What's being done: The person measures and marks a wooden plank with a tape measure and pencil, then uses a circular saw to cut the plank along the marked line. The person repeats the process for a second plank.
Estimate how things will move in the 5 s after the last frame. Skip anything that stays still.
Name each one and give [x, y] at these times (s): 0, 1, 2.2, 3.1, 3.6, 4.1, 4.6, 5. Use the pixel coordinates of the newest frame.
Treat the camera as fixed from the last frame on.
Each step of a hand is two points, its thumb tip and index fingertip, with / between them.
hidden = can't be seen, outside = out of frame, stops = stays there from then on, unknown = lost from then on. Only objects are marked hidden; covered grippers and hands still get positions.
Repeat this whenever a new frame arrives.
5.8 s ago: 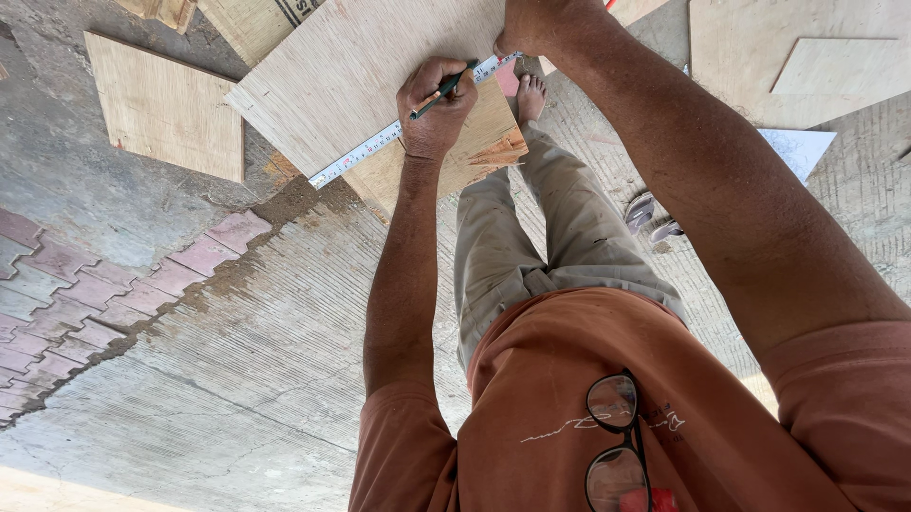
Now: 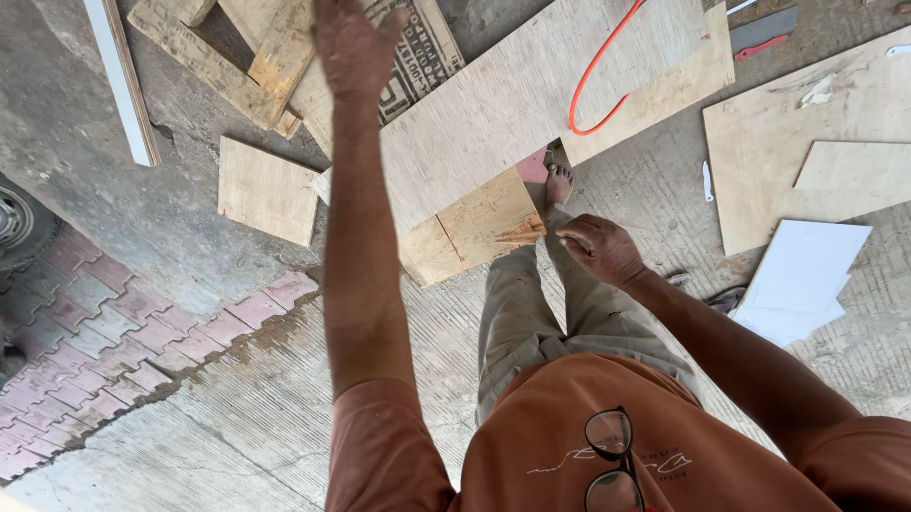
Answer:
long pale plywood plank: [512, 102] [496, 112] [538, 112] [545, 120] [550, 129] [544, 131] [539, 141] [535, 145]
wooden slat guide frame: [242, 50] [390, 137] [427, 147] [427, 147] [427, 147] [427, 147] [423, 159] [420, 159]
small square plywood piece: [268, 191] [268, 191] [267, 188] [251, 204] [419, 118] [422, 136] stops
left hand: [408, 0]/outside [441, 202]/[391, 188] [291, 211]/[224, 231] [231, 232]/[205, 225] [381, 134]/[390, 131] [364, 147]/[372, 138] [385, 214]/[367, 193] [449, 237]/[424, 200]
right hand: [565, 240]/[562, 229] [519, 137]/[517, 145] [577, 127]/[547, 127] [585, 138]/[555, 132] [589, 144]/[560, 140] [586, 147]/[551, 146] [576, 159]/[546, 154] [576, 164]/[546, 162]

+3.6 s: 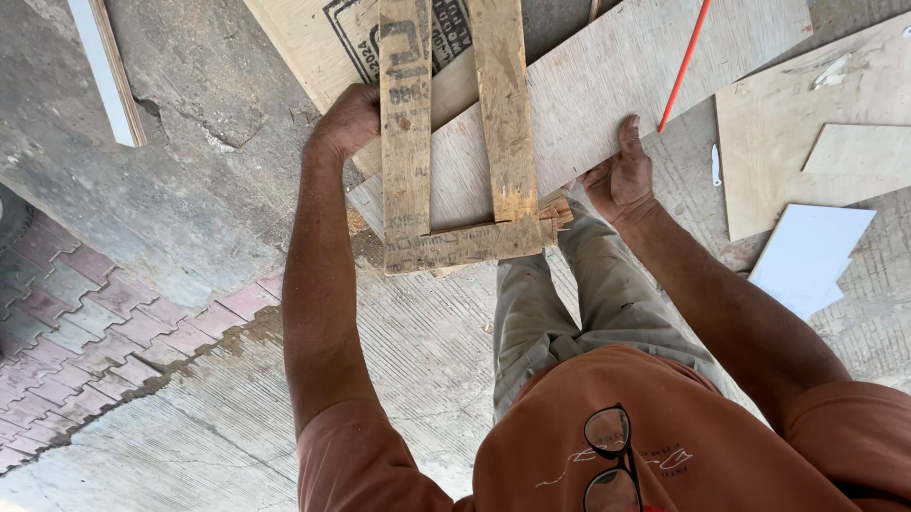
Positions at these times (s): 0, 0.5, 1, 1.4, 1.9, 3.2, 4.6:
long pale plywood plank: [591, 102] [584, 106] [577, 116] [571, 122] [565, 127] [553, 143] [565, 137]
wooden slat guide frame: [455, 121] [455, 121] [450, 136] [450, 136] [455, 147] [452, 157] [449, 146]
small square plywood piece: [448, 88] [452, 108] stops
left hand: [401, 107]/[410, 105] [381, 122]/[389, 112] [406, 198]/[385, 174] [478, 224]/[451, 182] [521, 247]/[495, 220] [522, 232]/[497, 201] [526, 236]/[502, 197]
right hand: [637, 119]/[598, 116] [633, 123]/[586, 123] [620, 136]/[579, 132] [618, 142]/[577, 141] [589, 146]/[571, 137] [571, 154]/[553, 151] [576, 161]/[551, 158]

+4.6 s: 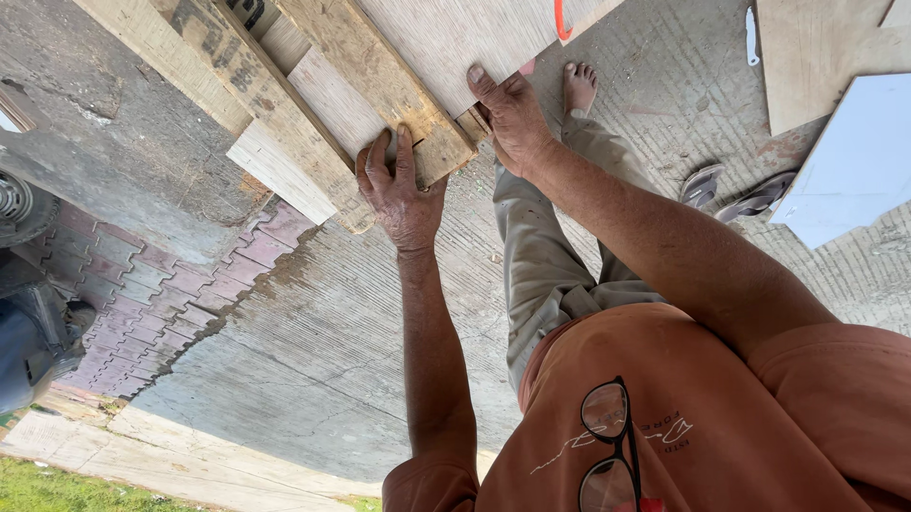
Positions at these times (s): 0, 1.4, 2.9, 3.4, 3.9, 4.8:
long pale plywood plank: [448, 43] outside stops
wooden slat guide frame: [313, 78] [294, 47] [269, 13] stops
left hand: [455, 170]/[405, 130] [420, 82]/[356, 47] [417, 76]/[357, 47] [422, 80]/[362, 54] [423, 54]/[361, 20] [427, 59]/[364, 23]
right hand: [477, 72]/[461, 69] [471, 115]/[472, 93] unknown

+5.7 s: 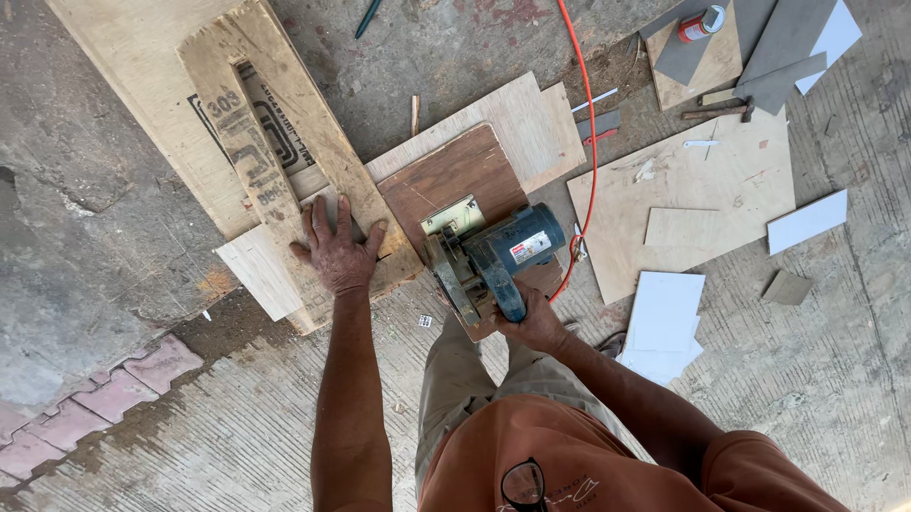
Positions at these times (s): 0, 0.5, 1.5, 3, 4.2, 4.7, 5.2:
blue circular saw with wooden base and orange cord: [487, 253] [482, 242] [474, 231] [475, 201] [475, 190] [473, 185] [472, 178]
right hand: [496, 318]/[499, 301] [489, 307]/[492, 290] [479, 295]/[484, 281] [482, 266]/[485, 247] [481, 249]/[485, 233] [479, 244]/[482, 226] [479, 236]/[480, 215]

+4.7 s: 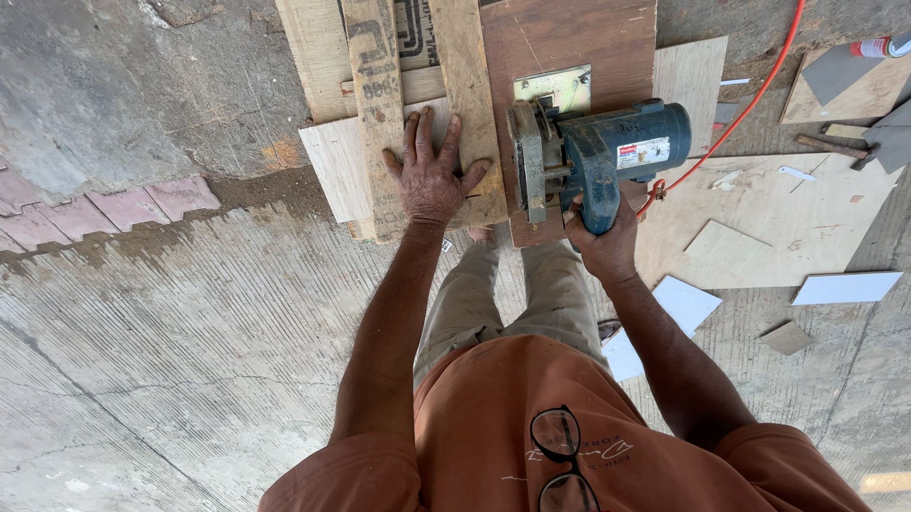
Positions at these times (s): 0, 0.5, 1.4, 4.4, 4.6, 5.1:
long pale plywood plank: [689, 78] [689, 78] [689, 78] [689, 78] [689, 78] [423, 122]
blue circular saw with wooden base and orange cord: [592, 151] [595, 142] [598, 125] hidden hidden hidden
left hand: [490, 165]/[459, 120] [492, 165]/[461, 120] [493, 166]/[463, 118] [487, 158]/[451, 116] [486, 155]/[453, 111] [485, 189]/[460, 128]
right hand: [570, 217]/[582, 198] [574, 208]/[585, 186] [576, 191]/[587, 171] outside [648, 108]/[653, 77] [505, 157]/[503, 140]

